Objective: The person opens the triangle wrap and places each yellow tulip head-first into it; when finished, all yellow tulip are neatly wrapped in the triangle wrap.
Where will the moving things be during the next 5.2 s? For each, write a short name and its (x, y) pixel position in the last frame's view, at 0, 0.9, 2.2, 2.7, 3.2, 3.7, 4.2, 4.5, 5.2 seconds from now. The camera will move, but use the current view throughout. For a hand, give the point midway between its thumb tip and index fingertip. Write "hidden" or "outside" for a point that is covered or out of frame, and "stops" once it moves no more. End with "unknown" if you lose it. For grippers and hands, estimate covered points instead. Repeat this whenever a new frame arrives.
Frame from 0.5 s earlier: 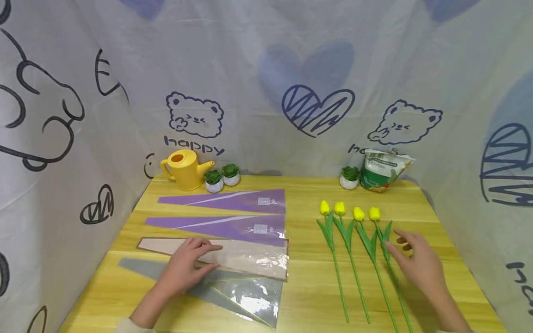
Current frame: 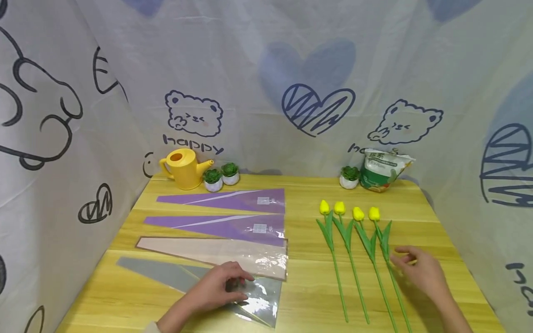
left hand: (250, 283) (263, 294) (264, 295) (263, 294) (263, 295) (261, 293) (262, 288) (262, 283) (264, 278)
right hand: (384, 248) (381, 256) (380, 259) stops

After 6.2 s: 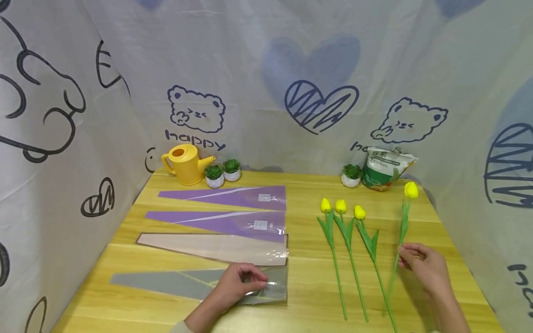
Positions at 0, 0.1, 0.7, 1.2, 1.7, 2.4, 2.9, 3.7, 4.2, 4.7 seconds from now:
yellow tulip: (400, 248) (400, 247) (384, 252) (367, 257) (346, 262) (316, 266) (304, 268) (298, 267) (297, 267) (296, 272)
left hand: (265, 276) (265, 276) (266, 276) (265, 277) (265, 277) (266, 276) (269, 275) (276, 271) stops
right hand: (389, 243) (387, 242) (377, 244) (357, 252) (337, 257) (309, 263) (299, 264) (292, 264) (292, 264) (292, 270)

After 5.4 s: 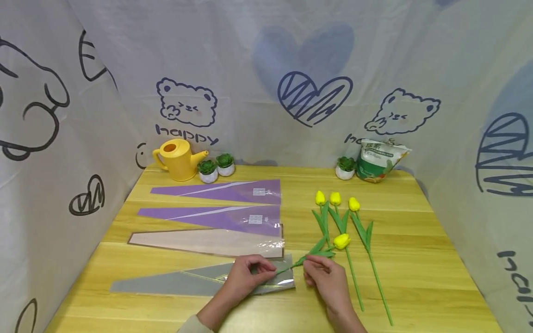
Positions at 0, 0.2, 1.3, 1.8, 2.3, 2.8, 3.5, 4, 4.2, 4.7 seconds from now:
gray triangular flower sleeve: (209, 280) (209, 280) (209, 280) (209, 280) (210, 280) (210, 279) (214, 277) (218, 276) stops
yellow tulip: (292, 266) (293, 265) (294, 265) (293, 266) (293, 266) (295, 266) (289, 268) (278, 269) (272, 270) (264, 270)
right hand: (301, 255) (316, 246) (326, 245) (325, 246) (326, 246) (330, 247) (322, 254) (311, 259) (307, 260) (298, 263)

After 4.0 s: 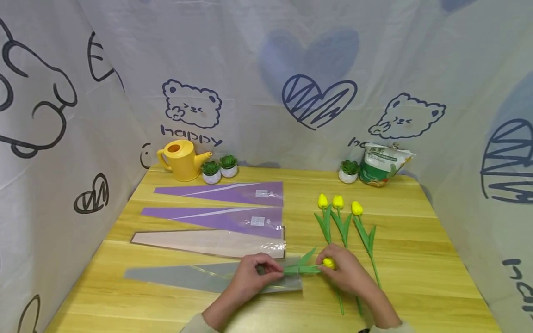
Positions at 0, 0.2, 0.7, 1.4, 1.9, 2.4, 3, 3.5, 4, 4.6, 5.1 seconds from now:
yellow tulip: (279, 271) (274, 272) (265, 272) (261, 273) (259, 272) (254, 273) (245, 273) (240, 273) (237, 274) (231, 274) (229, 273)
right hand: (313, 262) (309, 263) (300, 266) (304, 256) (309, 259) (305, 260) (298, 262) (295, 263) (291, 266) (286, 269) (301, 256)

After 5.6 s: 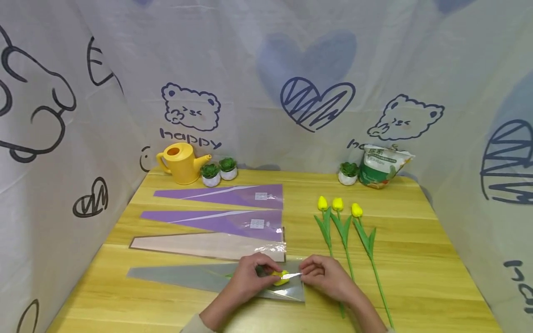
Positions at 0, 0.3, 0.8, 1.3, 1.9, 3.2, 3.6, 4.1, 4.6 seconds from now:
left hand: (279, 269) (277, 270) (277, 271) (272, 248) (271, 245) (273, 245) (274, 243) stops
right hand: (296, 267) (296, 268) (296, 268) (348, 251) (369, 257) (365, 262) stops

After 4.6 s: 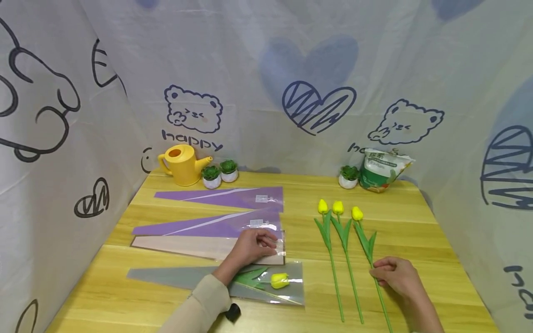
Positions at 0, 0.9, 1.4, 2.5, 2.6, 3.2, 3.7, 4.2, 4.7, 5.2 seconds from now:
yellow tulip: (371, 263) (371, 263) (372, 264) (379, 245) (379, 243) (371, 239) (354, 230) (340, 229) (329, 231) (317, 232)
right hand: (364, 264) (365, 264) (365, 263) (370, 242) (370, 240) (360, 234) (344, 227) (333, 225) (323, 227) (310, 231)

